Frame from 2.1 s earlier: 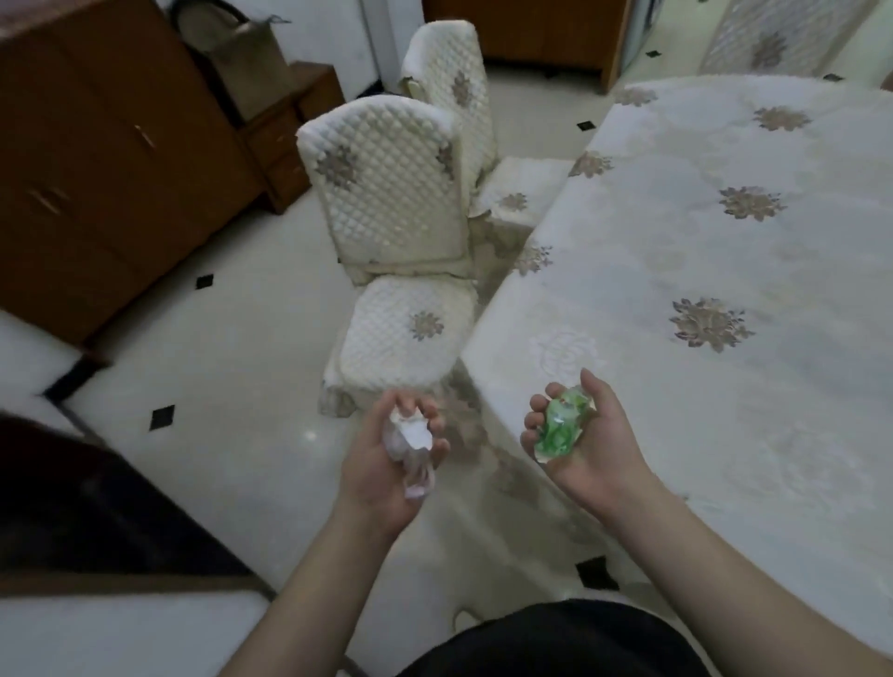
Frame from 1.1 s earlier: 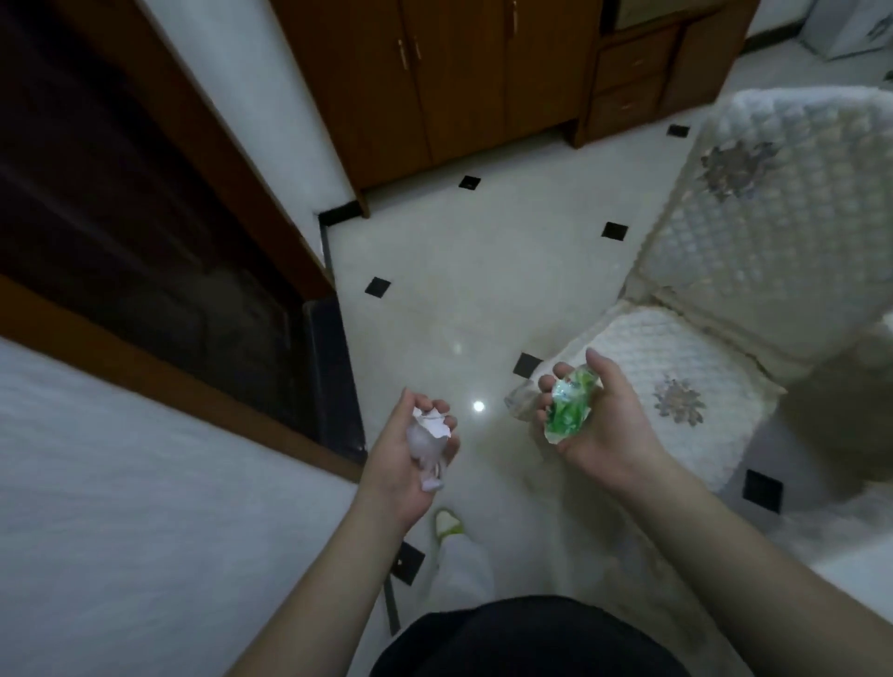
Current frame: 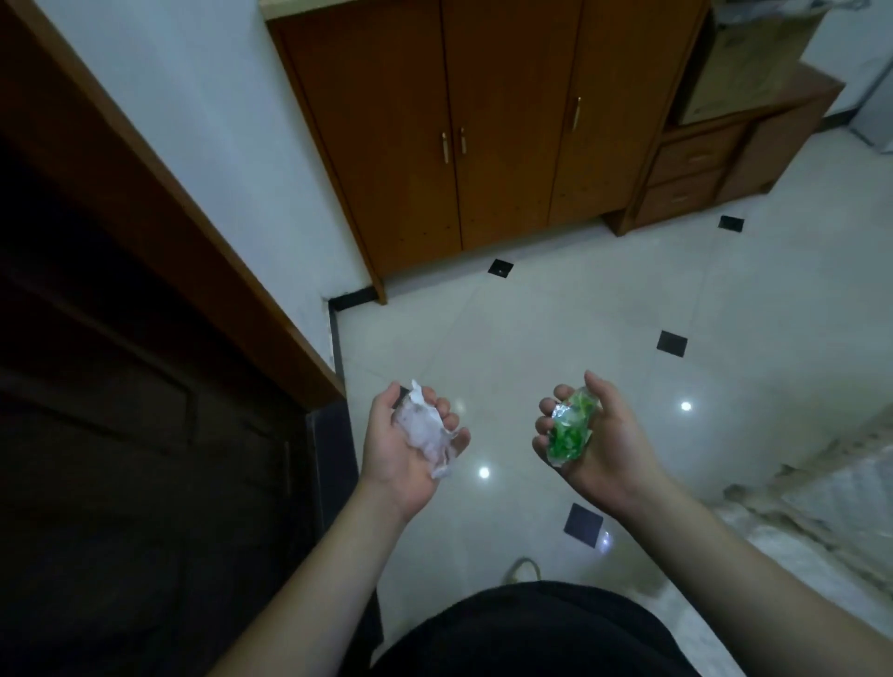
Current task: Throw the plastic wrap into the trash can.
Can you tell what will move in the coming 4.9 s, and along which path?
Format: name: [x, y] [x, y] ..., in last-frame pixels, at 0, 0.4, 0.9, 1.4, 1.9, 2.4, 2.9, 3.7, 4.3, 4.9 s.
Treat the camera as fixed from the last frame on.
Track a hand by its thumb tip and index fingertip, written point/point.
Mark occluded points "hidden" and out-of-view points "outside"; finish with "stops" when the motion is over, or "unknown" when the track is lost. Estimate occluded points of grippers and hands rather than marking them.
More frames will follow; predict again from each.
green plastic wrap: [571, 427] [561, 283] [668, 214] [860, 207] outside outside outside outside outside outside
crumpled white tissue: [424, 429] [452, 283] [561, 176] [750, 153] [846, 128] outside outside outside outside outside
left hand: [409, 381]/[429, 400] [451, 258]/[460, 260] [571, 158]/[577, 160] [773, 137]/[772, 143] [869, 119]/[875, 116] outside outside outside outside outside
right hand: [576, 373]/[565, 396] [572, 243]/[560, 256] [698, 185]/[678, 192] outside/[883, 188] outside outside outside outside outside outside

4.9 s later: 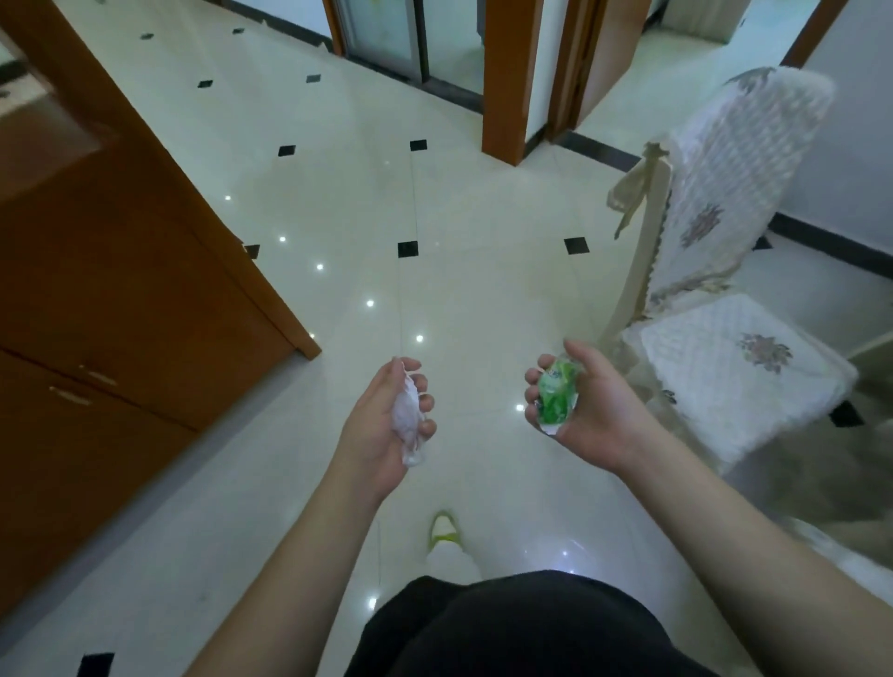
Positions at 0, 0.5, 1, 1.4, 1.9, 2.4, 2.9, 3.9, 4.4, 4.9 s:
green plastic wrap: [557, 395] [538, 234] [575, 129] [560, 74] [611, 29] outside outside outside [829, 53] [763, 145]
crumpled white tissue: [407, 416] [432, 237] [504, 99] [490, 48] [548, 9] outside outside outside [804, 43] [747, 130]
left hand: [405, 361]/[418, 369] [442, 198]/[447, 204] [514, 73]/[519, 72] [500, 27]/[504, 26] outside outside outside outside [819, 39]/[821, 44] [752, 128]/[753, 135]
right hand: [555, 344]/[544, 364] [544, 198]/[534, 210] [578, 104]/[571, 110] [565, 52]/[559, 59] [625, 12]/[614, 14] outside outside outside [852, 55]/[840, 48] [785, 146]/[768, 143]

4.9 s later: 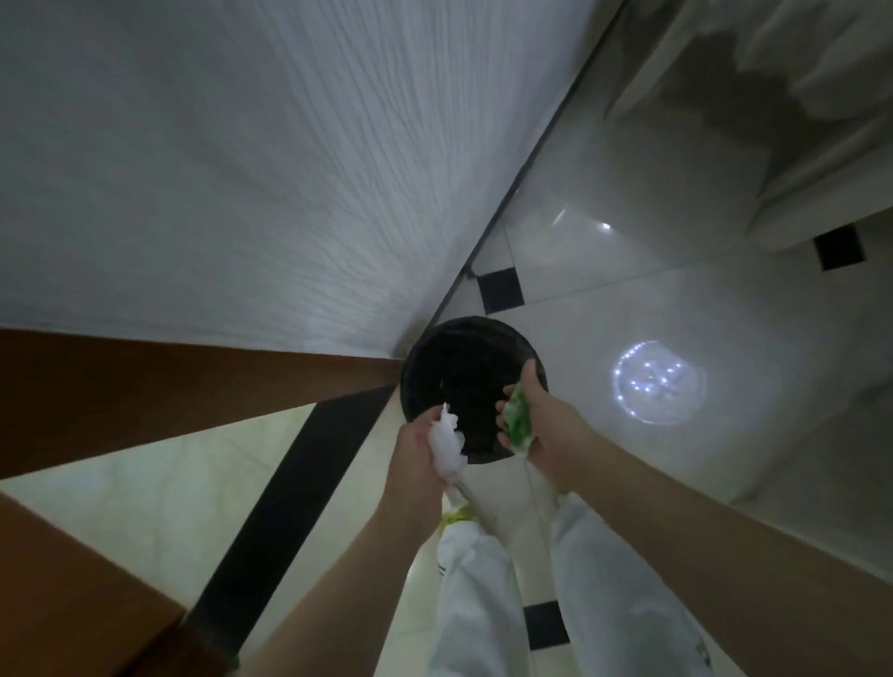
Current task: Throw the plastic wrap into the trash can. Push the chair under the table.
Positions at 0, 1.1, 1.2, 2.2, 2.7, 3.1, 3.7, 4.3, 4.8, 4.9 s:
crumpled white tissue: [446, 444] [453, 398] [460, 392] [499, 493] hidden hidden hidden hidden hidden hidden
left hand: [437, 429]/[456, 421] [449, 428]/[453, 390] [453, 431]/[453, 390] [501, 649]/[459, 541] unknown
right hand: [521, 360]/[495, 391] [518, 403]/[514, 365] [519, 410]/[516, 370] [633, 611]/[612, 507] outside unknown

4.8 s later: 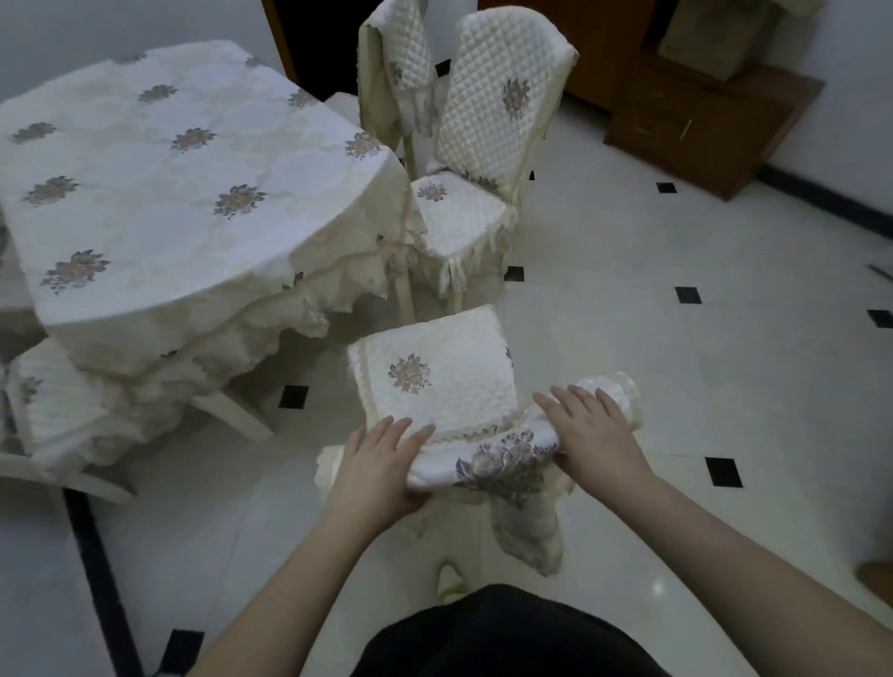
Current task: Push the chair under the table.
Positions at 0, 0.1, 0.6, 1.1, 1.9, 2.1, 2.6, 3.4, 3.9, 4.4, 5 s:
dining chair with quilted cream cover: [460, 426] [463, 435] [459, 449] [455, 440] [441, 414] [423, 416] [383, 391] [358, 364] [374, 371] [360, 368] [353, 369]
left hand: [422, 505]/[424, 434] [418, 503]/[429, 445] [413, 496]/[420, 465] [420, 488]/[412, 474] [366, 453]/[367, 444] [344, 459]/[343, 453] [290, 442]/[286, 432] [292, 366]/[283, 358] [324, 357]/[317, 351] [304, 346]/[299, 345] [286, 350]/[286, 345]
right hand: [565, 455]/[544, 402] [560, 456]/[536, 414] [566, 444]/[524, 419] [552, 457]/[537, 422] [523, 415]/[507, 397] [494, 412]/[475, 390] [423, 384]/[404, 360] [399, 310]/[381, 290] [422, 299]/[406, 286] [405, 298]/[393, 278] [387, 298]/[373, 278]

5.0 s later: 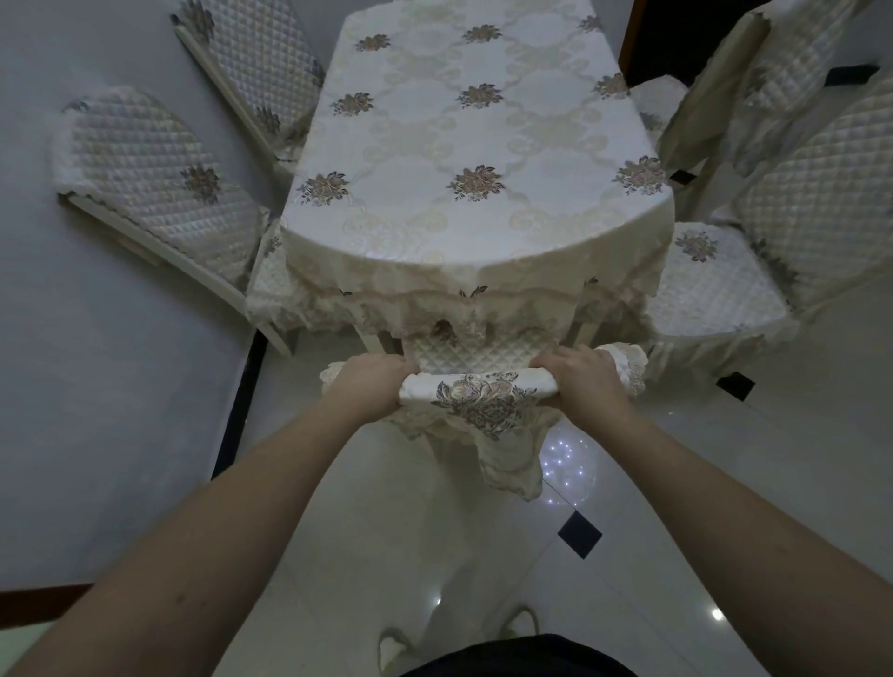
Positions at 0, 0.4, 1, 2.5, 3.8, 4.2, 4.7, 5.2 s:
dining chair with quilted cream cover: [479, 394] [490, 384] [489, 394] [567, 366] [567, 366] hidden hidden hidden
left hand: [401, 390]/[406, 382] [414, 381]/[418, 373] [409, 396]/[404, 361] [119, 460]/[104, 405] [53, 284]/[48, 264] outside outside [38, 145]/[13, 123]
right hand: [531, 403]/[532, 370] [545, 392]/[540, 359] [550, 390]/[550, 363] [236, 392]/[251, 333] [128, 265]/[146, 235] [68, 221]/[73, 193] [75, 195]/[78, 161] [87, 133]/[75, 101]

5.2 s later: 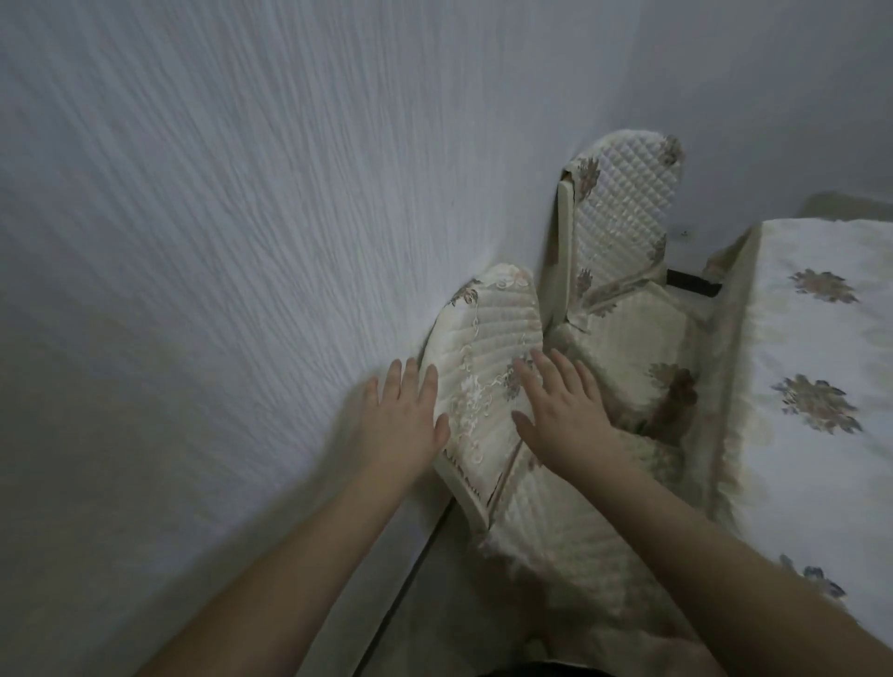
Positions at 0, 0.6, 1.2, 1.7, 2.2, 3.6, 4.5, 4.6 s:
dining chair with quilted cream cover: [500, 419] [500, 419] [499, 415] [496, 416] [514, 420] [575, 441] [588, 415] [591, 414]
left hand: [447, 409]/[429, 359] [449, 392]/[427, 347] [460, 384]/[437, 334] [462, 390]/[437, 340] [493, 402]/[465, 348] [578, 387]/[573, 366] [613, 323]/[604, 298] [613, 327]/[606, 295]
right hand: [515, 410]/[521, 357] [478, 329]/[473, 287] [487, 315]/[462, 286] [478, 308]/[459, 294] [501, 319]/[484, 310] [606, 341]/[578, 310] [559, 396]/[600, 353] [559, 392]/[603, 353]

